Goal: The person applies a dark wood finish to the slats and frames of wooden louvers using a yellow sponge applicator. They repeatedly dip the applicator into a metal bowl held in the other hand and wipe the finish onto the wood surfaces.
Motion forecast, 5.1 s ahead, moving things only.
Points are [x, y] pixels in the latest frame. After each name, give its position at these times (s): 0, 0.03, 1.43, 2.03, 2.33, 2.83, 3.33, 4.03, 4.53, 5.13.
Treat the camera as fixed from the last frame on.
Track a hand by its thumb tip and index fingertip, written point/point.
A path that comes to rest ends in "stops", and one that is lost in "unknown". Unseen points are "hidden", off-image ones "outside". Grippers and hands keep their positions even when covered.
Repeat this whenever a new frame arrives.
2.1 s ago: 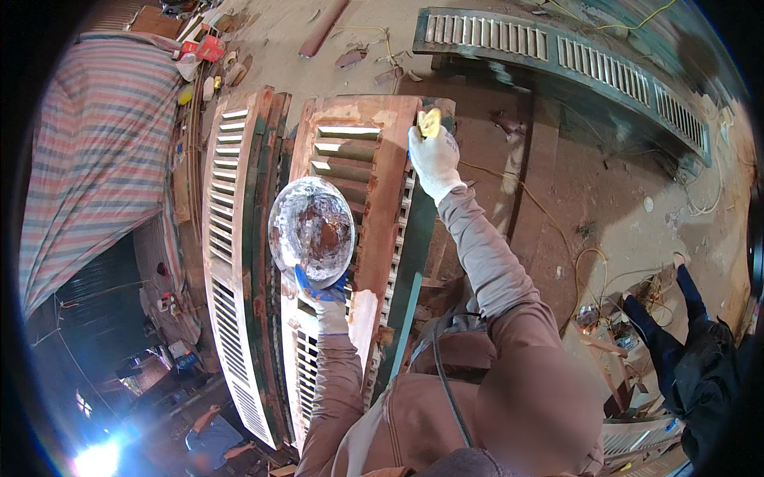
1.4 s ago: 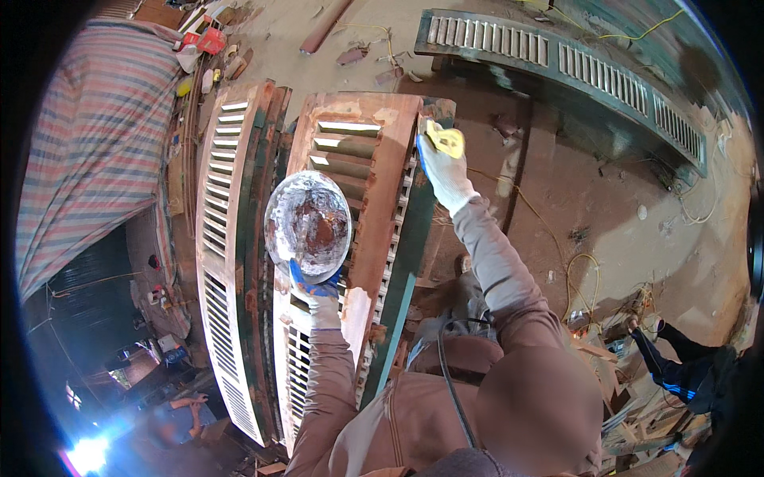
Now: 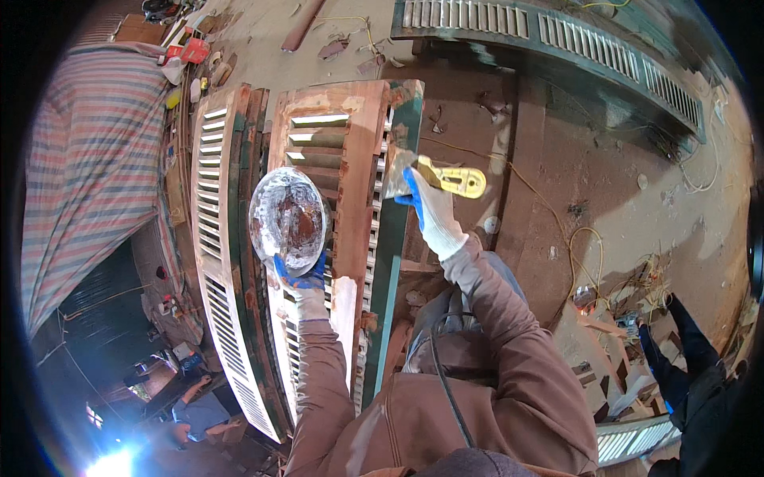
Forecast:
metal bowl of brown filler: [288, 222] [288, 221] [298, 369] [339, 417] [357, 426] [404, 435] [408, 433] [416, 427] [415, 429] [414, 435]
yellow-handled putty knife: [432, 178] [434, 183] [315, 348] [288, 400] [298, 418] [296, 443] [309, 416] [315, 401] [319, 407] [323, 399]
left hand: [274, 258]/[283, 243] [273, 257]/[283, 242] [310, 377]/[298, 372] [360, 431]/[361, 423] [379, 440]/[382, 432] [427, 448]/[430, 442] [431, 446]/[433, 439] [441, 440]/[442, 434] [438, 441]/[440, 434] [436, 445]/[437, 438]
right hand: [412, 168]/[408, 165] [414, 173]/[409, 170] [327, 351]/[313, 350] [300, 394]/[300, 404] [305, 419]/[308, 416] [303, 439]/[306, 439] [311, 412]/[318, 412] [312, 399]/[314, 401] [312, 408]/[314, 407] [320, 401]/[319, 398]

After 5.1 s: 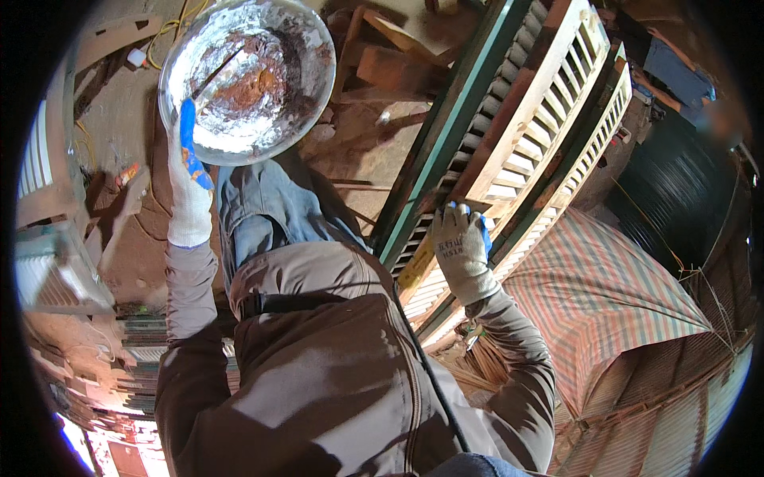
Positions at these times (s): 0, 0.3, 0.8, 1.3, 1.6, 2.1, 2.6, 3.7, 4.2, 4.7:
metal bowl of brown filler: [247, 81] [253, 73] [254, 77] [246, 73] [257, 70] [257, 64] [260, 60] [272, 64] [379, 138] [516, 273]
yellow-handled putty knife: [432, 244] [422, 261] [574, 77] [565, 89] [575, 55] [562, 68] [583, 52] [532, 228] [402, 371] [317, 413]
left hand: [181, 132]/[184, 104] [182, 120]/[188, 93] [194, 126]/[196, 102] [184, 132]/[195, 107] [192, 129]/[198, 104] [200, 125]/[201, 100] [205, 123]/[203, 96] [197, 111]/[208, 85] [275, 129]/[303, 91] [489, 259]/[500, 261]
right hand: [442, 232]/[446, 219] [443, 246]/[441, 234] [578, 56]/[579, 32] [580, 69]/[577, 49] [588, 38]/[578, 17] [579, 38]/[575, 33] [590, 44]/[572, 20] [511, 217]/[517, 187] [409, 365]/[404, 348] [327, 413]/[328, 401]

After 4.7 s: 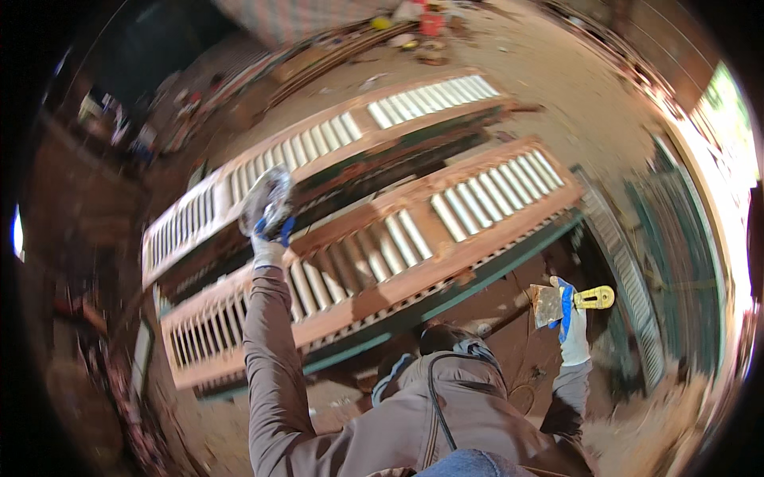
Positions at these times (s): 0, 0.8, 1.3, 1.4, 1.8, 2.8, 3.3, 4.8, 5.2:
metal bowl of brown filler: [266, 202] [269, 164] stops
yellow-handled putty knife: [572, 302] [540, 256] [533, 250] [532, 248] [535, 233] [349, 204] [359, 188] [433, 235] [444, 258]
wooden louvered shutter with one green face: [346, 265] [340, 278] [343, 272] [340, 271] [339, 277] [351, 270] [351, 260] [333, 324] [345, 354]
left hand: [285, 221]/[281, 207] [286, 340]/[279, 352] [280, 339]/[287, 334] [278, 340]/[286, 335] [282, 345]/[291, 340] [327, 328]/[313, 340] [329, 327]/[320, 339] [234, 368]/[226, 345] [234, 378]/[246, 356]
right hand: [569, 289]/[556, 282] [534, 256]/[533, 253] [529, 231]/[526, 237] [528, 230]/[525, 237] [532, 214]/[529, 222] [361, 205]/[365, 206] [371, 190]/[361, 191] [460, 265]/[434, 230] [476, 271]/[440, 249]

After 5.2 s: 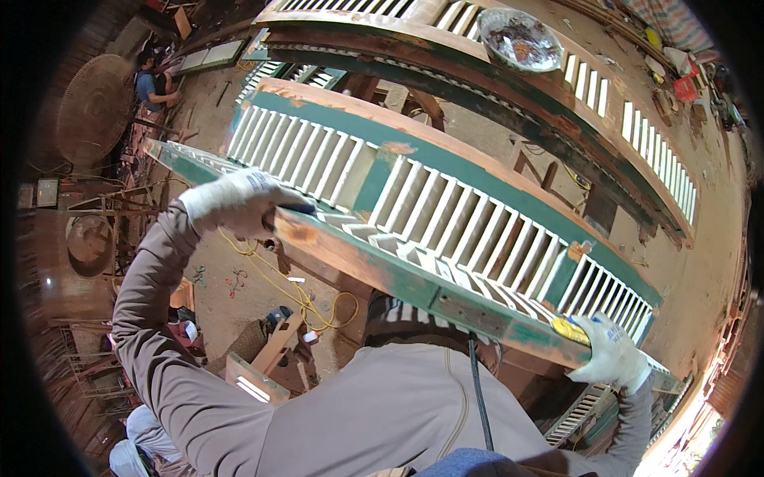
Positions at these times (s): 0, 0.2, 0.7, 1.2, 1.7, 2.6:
yellow-handled putty knife: [571, 332] [578, 321] [614, 300] [616, 265] [558, 334] [507, 340]
wooden louvered shutter with one green face: [400, 277] [400, 258] [425, 226] [424, 184] [434, 230] [447, 265]
left hand: [271, 227]/[308, 210] [272, 208]/[314, 198] [277, 167]/[310, 151] [308, 154]/[331, 141] [294, 241]/[324, 214] [324, 268]/[304, 235]
right hand: [574, 374]/[576, 320] [582, 366]/[583, 315] [617, 348]/[614, 298] [620, 307]/[620, 259] [556, 352]/[575, 312] [519, 344]/[528, 327]

